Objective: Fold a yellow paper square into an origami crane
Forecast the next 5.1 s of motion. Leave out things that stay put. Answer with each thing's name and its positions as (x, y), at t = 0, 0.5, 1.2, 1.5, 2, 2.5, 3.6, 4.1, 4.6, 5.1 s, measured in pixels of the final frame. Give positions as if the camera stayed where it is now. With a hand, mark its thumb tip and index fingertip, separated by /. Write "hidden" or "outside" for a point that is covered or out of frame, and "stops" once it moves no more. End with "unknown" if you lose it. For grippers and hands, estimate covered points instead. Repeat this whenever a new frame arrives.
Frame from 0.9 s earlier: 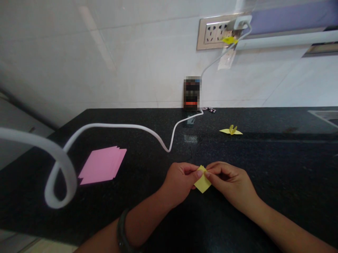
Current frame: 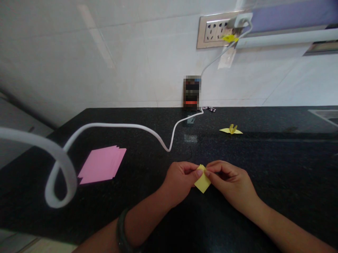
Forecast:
folded yellow paper square: (202, 180) (202, 181) (201, 183) (200, 182) (199, 174) (210, 175) (199, 170) (203, 173) (202, 174) (204, 176)
left hand: (205, 171)/(208, 172) (204, 170)/(207, 173) (204, 169)/(204, 176) (201, 167)/(201, 176) (196, 162)/(198, 169) (204, 168)/(207, 167) (192, 158)/(194, 162) (197, 162)/(200, 166) (197, 162)/(200, 167) (199, 164)/(202, 169)
right hand: (207, 173)/(206, 174) (206, 173)/(205, 175) (205, 175)/(205, 176) (206, 171)/(204, 176) (201, 177)/(204, 174) (195, 186)/(194, 180) (200, 181)/(194, 188) (200, 175)/(194, 178) (202, 172)/(208, 181) (205, 172)/(206, 172)

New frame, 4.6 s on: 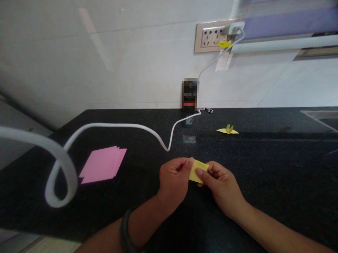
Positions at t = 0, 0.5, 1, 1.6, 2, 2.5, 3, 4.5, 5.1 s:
folded yellow paper square: (198, 171) (199, 173) (198, 171) (197, 166) (195, 168) (196, 168) (196, 168) (196, 166) (195, 164)
left hand: (193, 160)/(196, 165) (195, 162)/(198, 167) (193, 159)/(196, 164) (196, 160)/(195, 161) (197, 163)/(199, 167) (190, 155)/(199, 156) (194, 161)/(193, 166) (191, 159)/(196, 161) (192, 158)/(194, 157)
right hand: (198, 169)/(203, 178) (200, 169)/(202, 169) (197, 169)/(196, 173) (197, 172)/(198, 180) (196, 173)/(197, 181) (198, 172)/(200, 181) (196, 174)/(199, 183) (199, 171)/(201, 180) (204, 166)/(205, 159)

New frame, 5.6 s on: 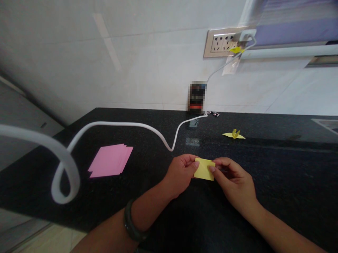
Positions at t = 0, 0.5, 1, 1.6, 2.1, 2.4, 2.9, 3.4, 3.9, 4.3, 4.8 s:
left hand: (201, 163)/(204, 161) (200, 160)/(205, 161) (200, 160)/(204, 161) (200, 159)/(204, 162) (200, 159)/(203, 163) (199, 160)/(203, 164) (198, 161)/(204, 164) (199, 162)/(204, 166) (199, 161)/(203, 165) (208, 168)/(205, 166) (199, 158)/(201, 167)
right hand: (212, 169)/(212, 165) (213, 172)/(206, 162) (214, 177)/(203, 169) (213, 179)/(202, 167) (213, 176)/(203, 166) (213, 178)/(203, 168) (212, 180)/(201, 169) (210, 178)/(200, 172) (207, 172)/(209, 162) (208, 171)/(211, 158) (207, 172)/(211, 158)

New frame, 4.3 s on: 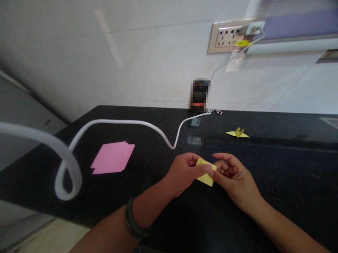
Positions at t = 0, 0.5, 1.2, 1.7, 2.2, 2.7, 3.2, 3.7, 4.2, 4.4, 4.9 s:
folded yellow paper square: (206, 171) (204, 172) (205, 172) (205, 170) (208, 173) (205, 164) (205, 163) (208, 162) (208, 162) stops
left hand: (211, 167)/(208, 165) (202, 156)/(204, 166) (205, 162)/(205, 168) (203, 161)/(203, 165) (212, 168)/(212, 174) (203, 158)/(208, 163) (202, 158)/(207, 163) (203, 159)/(210, 163) (204, 161)/(211, 164) (204, 161)/(211, 164) (208, 164)/(215, 169)
right hand: (211, 170)/(214, 157) (210, 171)/(214, 157) (208, 170)/(211, 181) (207, 172)/(209, 178) (213, 168)/(209, 168) (213, 172)/(210, 164) (213, 171)/(211, 161) (216, 173)/(209, 168) (215, 172)/(208, 169) (214, 171)/(212, 169) (214, 168)/(214, 170)

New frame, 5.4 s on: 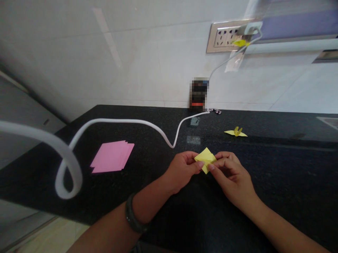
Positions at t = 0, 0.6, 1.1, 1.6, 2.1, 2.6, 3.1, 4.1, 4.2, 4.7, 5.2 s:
folded yellow paper square: (205, 160) (207, 160) (207, 166) (207, 168) (207, 179) (206, 174) (206, 175) (205, 177) (207, 175) (207, 174) (210, 171)
left hand: (207, 165)/(206, 161) (205, 156)/(211, 158) (205, 159)/(209, 162) (205, 161)/(207, 163) (207, 172)/(206, 179) (207, 166)/(207, 172) (207, 168)/(207, 173) (209, 170)/(207, 174) (209, 165)/(210, 172) (207, 167)/(205, 174) (208, 175)/(218, 169)
right hand: (211, 167)/(212, 170) (207, 171)/(206, 176) (209, 166)/(207, 162) (206, 168)/(207, 164) (207, 167)/(208, 171) (210, 166)/(209, 167) (210, 165)/(209, 169) (209, 166)/(208, 171) (211, 165)/(210, 170) (212, 165)/(210, 169) (215, 162)/(214, 166)

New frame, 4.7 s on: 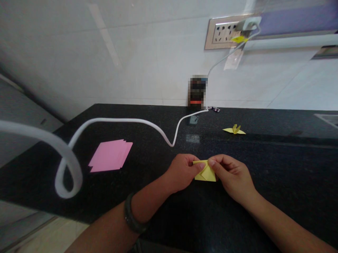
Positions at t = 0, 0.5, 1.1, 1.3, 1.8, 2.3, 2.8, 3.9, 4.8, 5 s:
left hand: (205, 164)/(203, 171) (206, 172)/(216, 166) (209, 167)/(207, 169) (210, 168)/(208, 171) (212, 169)/(210, 172) (215, 172)/(220, 179) (212, 167)/(214, 164) (202, 157)/(206, 161) stops
right hand: (210, 162)/(209, 166) (214, 159)/(213, 163) (211, 159)/(209, 163) (205, 166)/(208, 166) (218, 155)/(214, 168) (211, 173)/(208, 170) (210, 165)/(210, 166) (216, 173)/(205, 163) (212, 174)/(200, 166) (211, 174)/(200, 165)

